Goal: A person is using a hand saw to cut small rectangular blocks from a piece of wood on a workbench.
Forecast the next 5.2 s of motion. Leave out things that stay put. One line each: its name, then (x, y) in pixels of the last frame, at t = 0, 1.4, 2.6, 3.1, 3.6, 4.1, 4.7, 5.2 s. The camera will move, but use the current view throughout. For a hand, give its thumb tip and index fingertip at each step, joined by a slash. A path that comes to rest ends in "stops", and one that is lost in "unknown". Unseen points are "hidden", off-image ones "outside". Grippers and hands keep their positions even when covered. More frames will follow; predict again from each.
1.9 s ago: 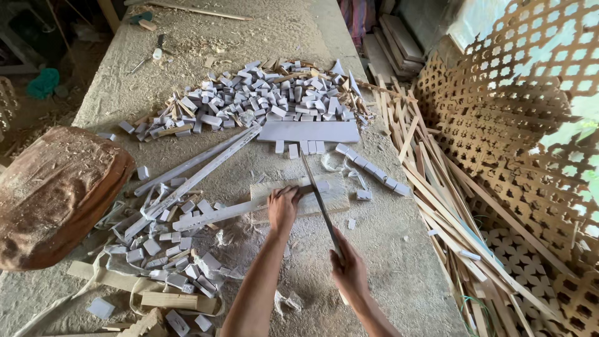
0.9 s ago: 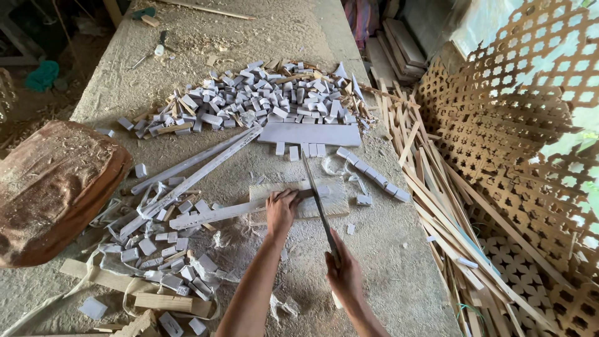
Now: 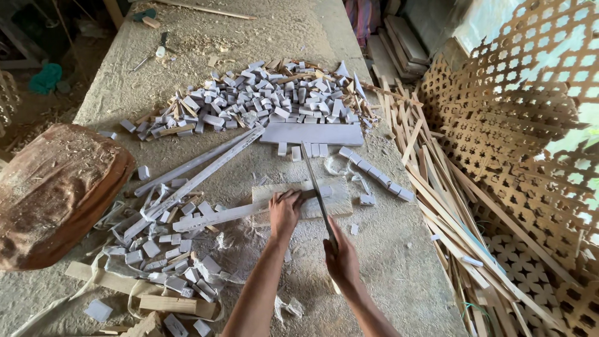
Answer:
hand saw with pale handle: (324, 212) (324, 209) (335, 236) (332, 229) (323, 203) (327, 212) (335, 233) (331, 222)
right hand: (325, 242)/(331, 218) (326, 238)/(331, 214) (341, 285)/(348, 259) (336, 269)/(341, 245) (325, 231)/(328, 208) (329, 243)/(334, 219) (341, 279)/(347, 254) (336, 262)/(341, 239)

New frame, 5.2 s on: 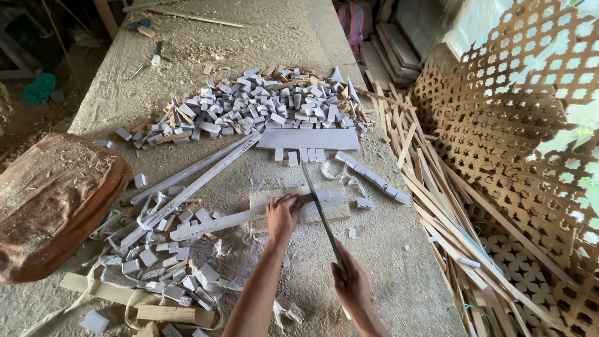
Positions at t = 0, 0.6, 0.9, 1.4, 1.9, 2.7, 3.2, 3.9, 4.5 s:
hand saw with pale handle: (327, 227) (319, 207) (322, 202) (331, 209) (325, 219) (325, 226) (332, 239) (323, 216) (321, 211)
left hand: (302, 206)/(297, 197) (301, 206)/(297, 195) (301, 209)/(295, 195) (302, 204)/(299, 202) (298, 213)/(300, 205) (292, 224)/(298, 201) (291, 225)/(300, 199) (289, 223)/(300, 201) (301, 225)/(299, 204)
right hand: (333, 267)/(337, 243) (322, 238)/(327, 214) (327, 242)/(334, 217) (338, 251)/(346, 229) (327, 252)/(335, 227) (330, 258)/(334, 236) (339, 280)/(344, 257) (328, 250)/(332, 225) (327, 244)/(327, 220)

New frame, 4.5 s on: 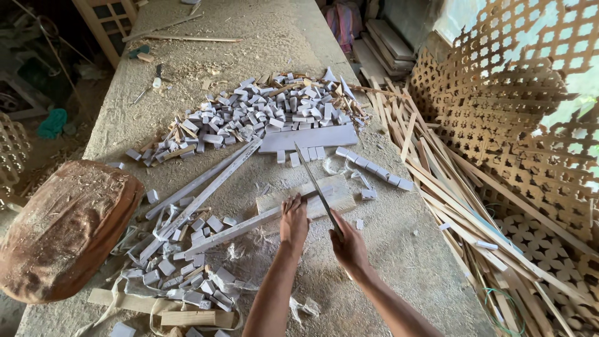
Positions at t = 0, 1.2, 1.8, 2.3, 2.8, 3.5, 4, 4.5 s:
hand saw with pale handle: (324, 201) (329, 212) (323, 200) (333, 218) (337, 226) (321, 199) (322, 201) (335, 221)
left hand: (308, 219)/(304, 200) (296, 216)/(305, 198) (307, 221)/(303, 201) (306, 218)/(304, 196) (306, 218)/(304, 197) (308, 220)/(302, 200) (308, 220)/(303, 200) (298, 216)/(304, 196)
right hand: (332, 233)/(331, 210) (337, 243)/(339, 222) (330, 230)/(329, 208) (346, 257)/(346, 236) (348, 266)/(352, 244) (329, 230)/(329, 209) (331, 234)/(330, 211) (347, 260)/(348, 237)

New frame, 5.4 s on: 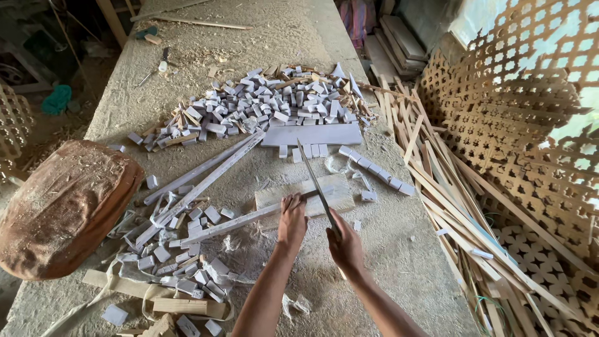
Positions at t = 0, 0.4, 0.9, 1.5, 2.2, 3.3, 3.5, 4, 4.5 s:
hand saw with pale handle: (323, 199) (322, 195) (328, 211) (337, 231) (323, 201) (333, 222) (338, 231) (337, 230) (323, 203)
left hand: (306, 221)/(304, 203) (307, 221)/(304, 203) (297, 217)/(305, 195) (297, 216)/(305, 195) (308, 221)/(304, 204) (297, 216)/(305, 196) (296, 218)/(305, 196) (293, 219)/(306, 199) (307, 221)/(304, 201)
right hand: (328, 232)/(328, 210) (326, 225)/(327, 204) (334, 244)/(338, 221) (345, 273)/(348, 248) (328, 230)/(329, 208) (342, 260)/(345, 236) (348, 272)/(349, 249) (348, 271)/(350, 248) (327, 234)/(328, 211)

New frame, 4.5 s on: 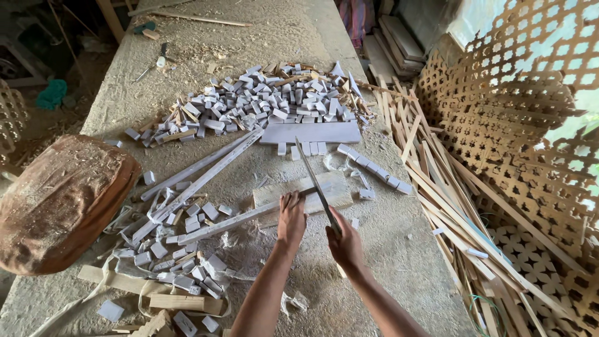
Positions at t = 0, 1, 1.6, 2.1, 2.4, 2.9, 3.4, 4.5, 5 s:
hand saw with pale handle: (323, 199) (331, 214) (340, 233) (327, 208) (320, 196) (322, 200) (334, 221) (320, 194) (325, 204)
left hand: (306, 218)/(303, 198) (295, 215)/(304, 193) (297, 213)/(305, 195) (293, 214)/(304, 194) (306, 219)/(302, 198) (303, 218)/(300, 196) (293, 213)/(303, 191) (306, 219)/(302, 194) (294, 212)/(302, 190)
right hand: (327, 230)/(328, 207) (340, 254)/(343, 230) (350, 275)/(353, 252) (332, 239)/(336, 217) (325, 227)/(325, 205) (328, 232)/(330, 209) (342, 258)/(345, 236) (326, 225)/(326, 204) (331, 236)/(334, 213)

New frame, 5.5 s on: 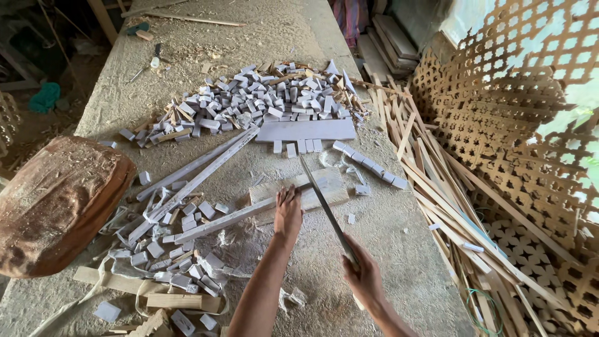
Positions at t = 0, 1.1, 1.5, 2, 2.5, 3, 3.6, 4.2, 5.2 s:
hand saw with pale handle: (332, 220) (315, 190) (318, 194) (330, 216) (334, 226) (322, 202) (320, 191) (348, 212) (320, 202)
left hand: (288, 210)/(298, 188) (300, 213)/(298, 192) (301, 214)/(298, 191) (294, 210)/(299, 188) (287, 209)/(300, 189) (288, 211)/(299, 191) (301, 212)/(297, 193) (298, 207)/(290, 191) (292, 199)/(286, 186)
right hand: (344, 261)/(346, 238) (320, 221)/(320, 199) (323, 223)/(323, 201) (340, 254)/(343, 232) (345, 267)/(348, 244) (328, 232)/(331, 210) (328, 228)/(330, 213) (356, 253)/(360, 241) (327, 232)/(331, 211)

